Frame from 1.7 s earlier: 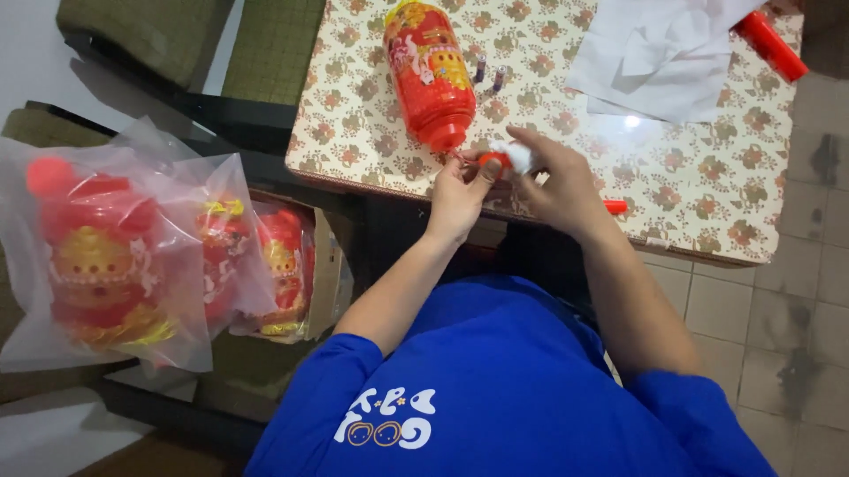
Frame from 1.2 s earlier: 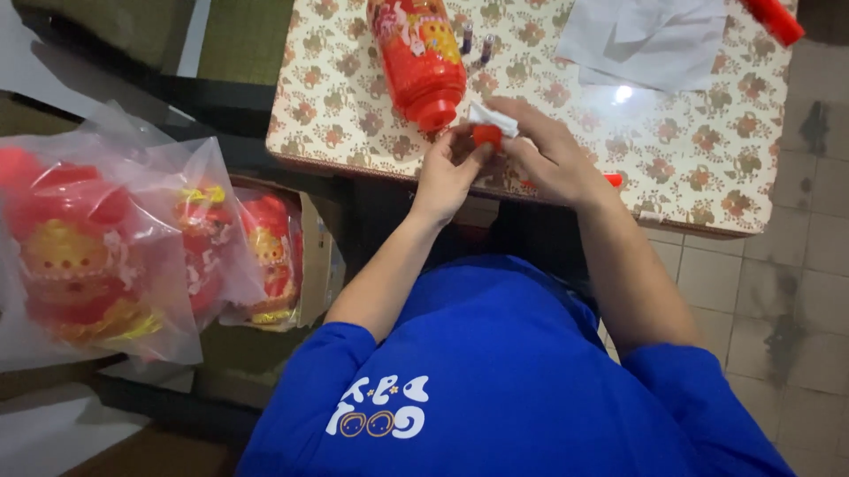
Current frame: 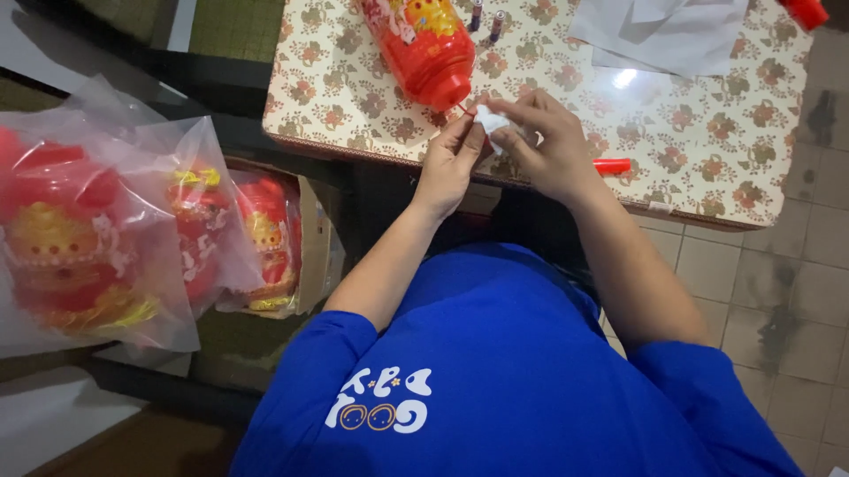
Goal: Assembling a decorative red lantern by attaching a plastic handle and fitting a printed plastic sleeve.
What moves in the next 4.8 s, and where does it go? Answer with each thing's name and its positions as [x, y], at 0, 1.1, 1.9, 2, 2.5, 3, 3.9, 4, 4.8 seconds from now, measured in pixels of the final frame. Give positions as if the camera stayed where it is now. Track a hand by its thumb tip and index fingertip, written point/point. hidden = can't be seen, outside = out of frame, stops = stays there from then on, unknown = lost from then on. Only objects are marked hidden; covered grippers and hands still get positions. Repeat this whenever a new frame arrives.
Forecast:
small round red plastic cap: hidden [480, 113] [470, 132] [471, 132] hidden hidden hidden hidden [520, 135]
folded white wiping tissue: [492, 125] [495, 100] [479, 120] [479, 121] [478, 136] [477, 135] [490, 134] [488, 131] [522, 123]
left hand: [481, 127]/[487, 96] [483, 131]/[477, 94] [473, 133]/[479, 106] [472, 132]/[478, 107] [477, 142]/[482, 119] [475, 138]/[484, 114] [469, 129]/[478, 107] [470, 135]/[477, 114] [399, 114]/[459, 96]
right hand: [494, 134]/[489, 101] [486, 117]/[480, 90] [482, 143]/[478, 111] [479, 146]/[477, 112] [489, 144]/[469, 126] [478, 152]/[471, 125] [491, 144]/[482, 121] [489, 143]/[482, 122] [519, 130]/[508, 117]

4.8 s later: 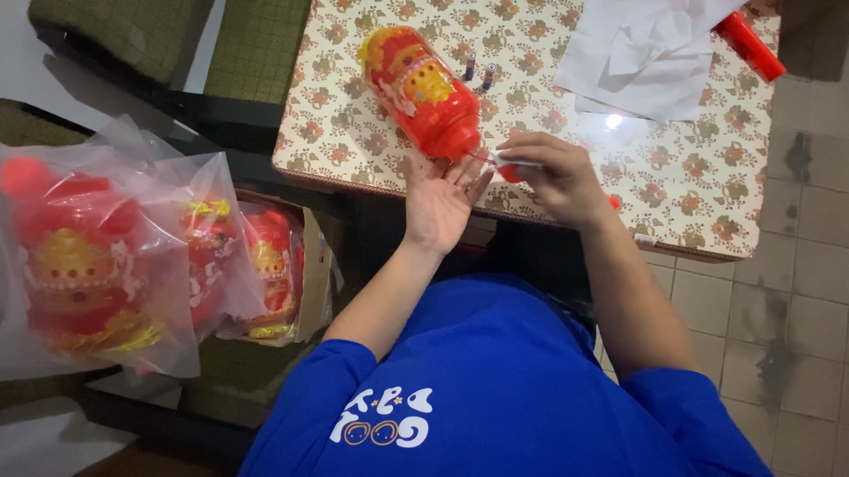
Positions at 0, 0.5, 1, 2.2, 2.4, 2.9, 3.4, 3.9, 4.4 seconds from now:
red printed lantern with yellow tassel: [421, 93] [411, 131] [439, 146] [468, 150] [477, 155] [472, 158] [494, 166] [495, 177] [492, 161]
small round red plastic cap: [509, 171] [537, 156] hidden hidden hidden [576, 156] stops
folded white wiping tissue: [512, 160] [540, 142] [497, 111] [519, 115] [516, 120] [511, 127] [470, 174] [527, 123] [520, 140]
left hand: [400, 151]/[455, 136] [393, 143]/[416, 131] [458, 169]/[430, 135] [453, 192]/[438, 143] [456, 200]/[445, 167] [454, 201]/[415, 134] [470, 233]/[432, 154] [473, 243]/[444, 182] [464, 219]/[419, 157]
right hand: [509, 166]/[499, 155] [540, 147]/[521, 139] [509, 129]/[500, 101] [508, 156]/[534, 86] [510, 152]/[519, 100] [510, 156]/[508, 119] [456, 232]/[451, 182] [514, 162]/[525, 118] [492, 200]/[511, 147]

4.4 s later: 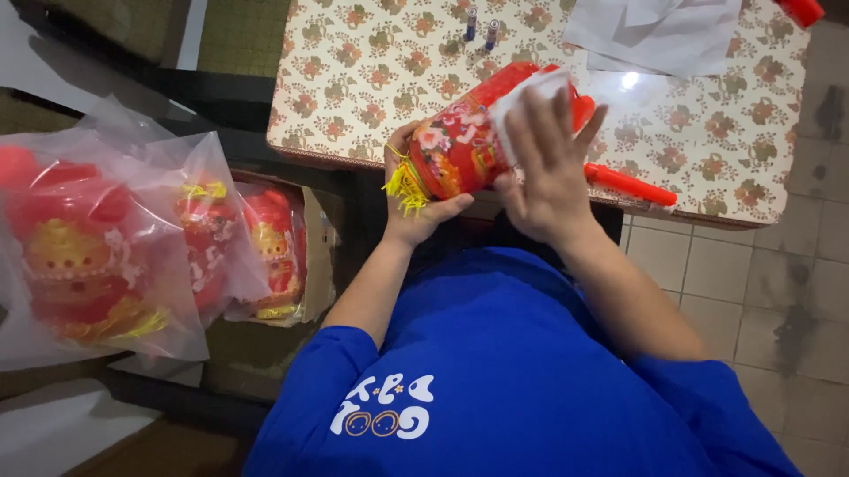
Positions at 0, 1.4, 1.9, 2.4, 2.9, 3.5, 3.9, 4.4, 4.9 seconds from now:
red printed lantern with yellow tassel: [484, 134] [492, 118] [505, 130] [510, 139] [513, 133] [508, 126] [506, 139] [481, 135] [470, 143]
folded white wiping tissue: [524, 106] [495, 153] [587, 110] [597, 106] [605, 110] [539, 123] [551, 121] [489, 155] [486, 157]
left hand: [466, 195]/[416, 130] [441, 161]/[446, 134] [464, 198]/[438, 143] [484, 211]/[443, 135] [490, 204]/[441, 134] [467, 178]/[454, 158] [485, 196]/[489, 158] [439, 167]/[457, 136] [411, 149]/[450, 142]
right hand: [494, 174]/[514, 115] [465, 215]/[484, 163] [581, 127]/[573, 70] [614, 101]/[593, 67] [590, 124]/[628, 90] [530, 153]/[559, 103] [530, 152]/[570, 87] [494, 198]/[490, 151] [488, 206]/[473, 160]

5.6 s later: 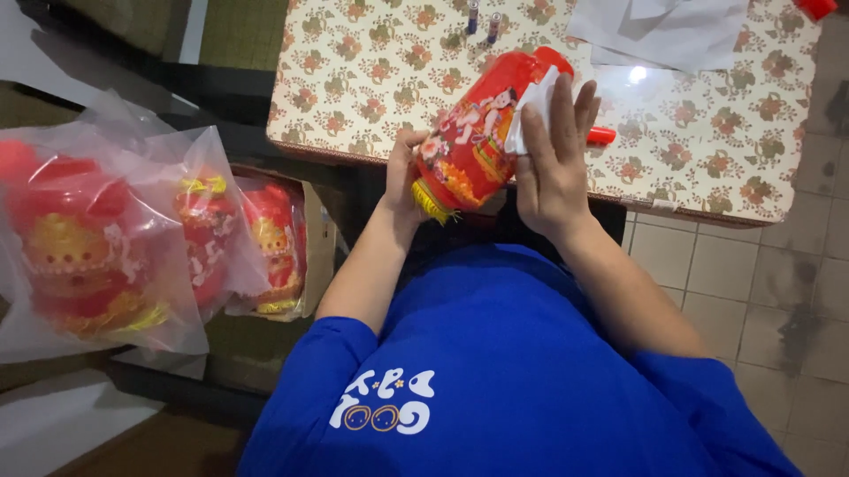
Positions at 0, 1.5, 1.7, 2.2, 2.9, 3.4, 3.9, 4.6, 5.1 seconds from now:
red printed lantern with yellow tassel: [488, 131] [489, 126] [493, 134] [481, 126] [488, 141] [486, 138] [492, 138] [483, 115] [485, 116]
folded white wiping tissue: [531, 110] [549, 104] [533, 119] [504, 133] [541, 104] [540, 109] [552, 106] [482, 161] [477, 170]
left hand: [427, 132]/[469, 134] [434, 132]/[470, 116] [442, 142]/[482, 127] [427, 141]/[450, 100] [437, 157]/[466, 116] [424, 154]/[465, 127] [435, 149]/[462, 102] [426, 145]/[441, 91] [411, 131]/[463, 113]
right hand: [521, 148]/[529, 110] [536, 142]/[562, 81] [514, 172]/[529, 115] [499, 187]/[502, 128] [547, 140]/[550, 81] [538, 144]/[547, 89] [551, 143]/[564, 89] [467, 207]/[447, 181] [473, 204]/[449, 194]

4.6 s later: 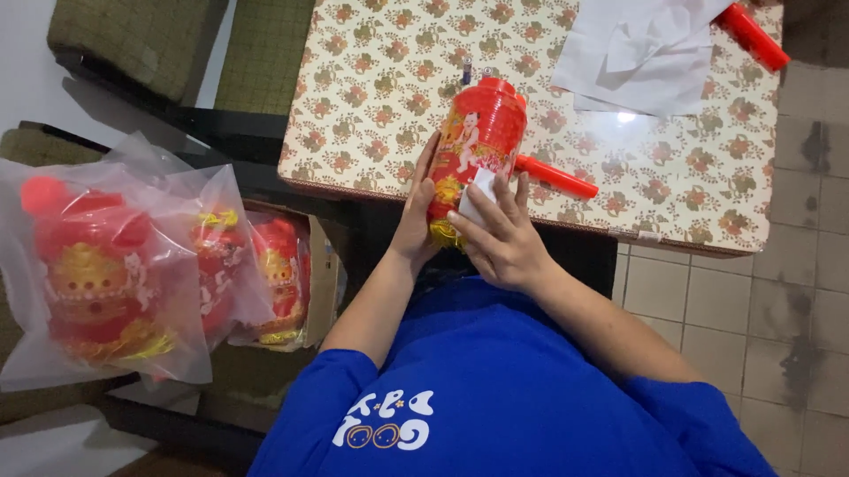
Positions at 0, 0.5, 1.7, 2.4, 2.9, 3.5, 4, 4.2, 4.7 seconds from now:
red printed lantern with yellow tassel: [478, 155] [479, 156] [489, 173] [478, 158] [476, 178] [479, 174] [475, 155] [473, 159] [478, 170]
folded white wiping tissue: [478, 196] [473, 204] [506, 170] [488, 174] [529, 133] [526, 131] [467, 204] [495, 161] [496, 156]
left hand: [426, 182]/[439, 135] [412, 169]/[460, 153] [429, 182]/[463, 162] [410, 179]/[457, 162] [424, 184]/[458, 156] [433, 187]/[474, 161] [433, 182]/[470, 175] [434, 179]/[471, 177] [421, 175]/[477, 175]
right hand: [464, 238]/[446, 214] [470, 235]/[447, 226] [497, 224]/[486, 184] [479, 226]/[474, 178] [531, 170]/[533, 128] [527, 170]/[531, 126] [465, 252]/[452, 208] [488, 204]/[482, 162] [491, 201]/[496, 156]

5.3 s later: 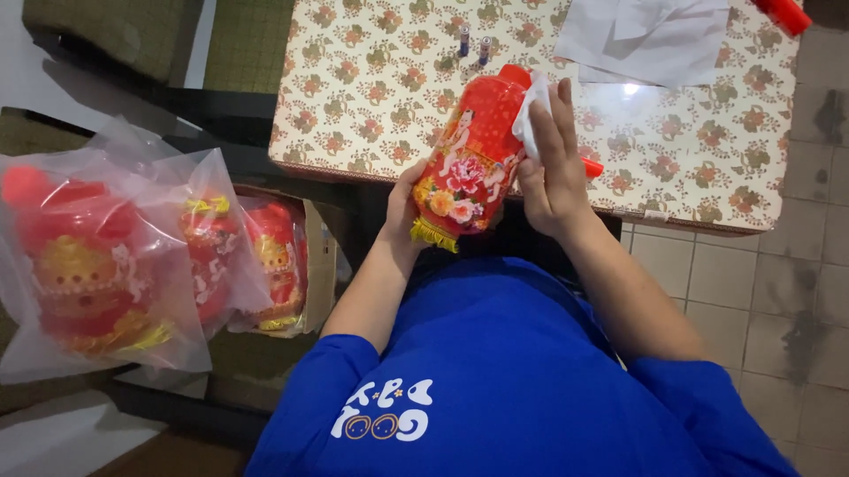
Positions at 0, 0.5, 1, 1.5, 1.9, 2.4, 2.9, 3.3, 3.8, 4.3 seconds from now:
red printed lantern with yellow tassel: [475, 154] [471, 143] [475, 150] [472, 148] [474, 156] [463, 148] [465, 151] [477, 179] [467, 148] [464, 136]
folded white wiping tissue: [531, 114] [482, 164] [534, 110] [492, 153] [524, 114] [499, 143] [509, 120] [524, 111] [519, 121] [478, 188]
left hand: [427, 163]/[466, 155] [423, 148]/[459, 135] [433, 164]/[456, 128] [431, 170]/[449, 131] [428, 167]/[451, 142] [422, 166]/[449, 133] [424, 163]/[465, 147] [435, 188]/[480, 170] [425, 173]/[466, 150] [432, 153]/[456, 121]
right hand: [526, 158]/[536, 106] [484, 215]/[469, 172] [516, 163]/[545, 107] [488, 221]/[493, 162] [522, 168]/[523, 107] [498, 207]/[499, 141] [512, 187]/[511, 118] [534, 148]/[517, 103] [515, 151]/[522, 97] [474, 227]/[458, 201]

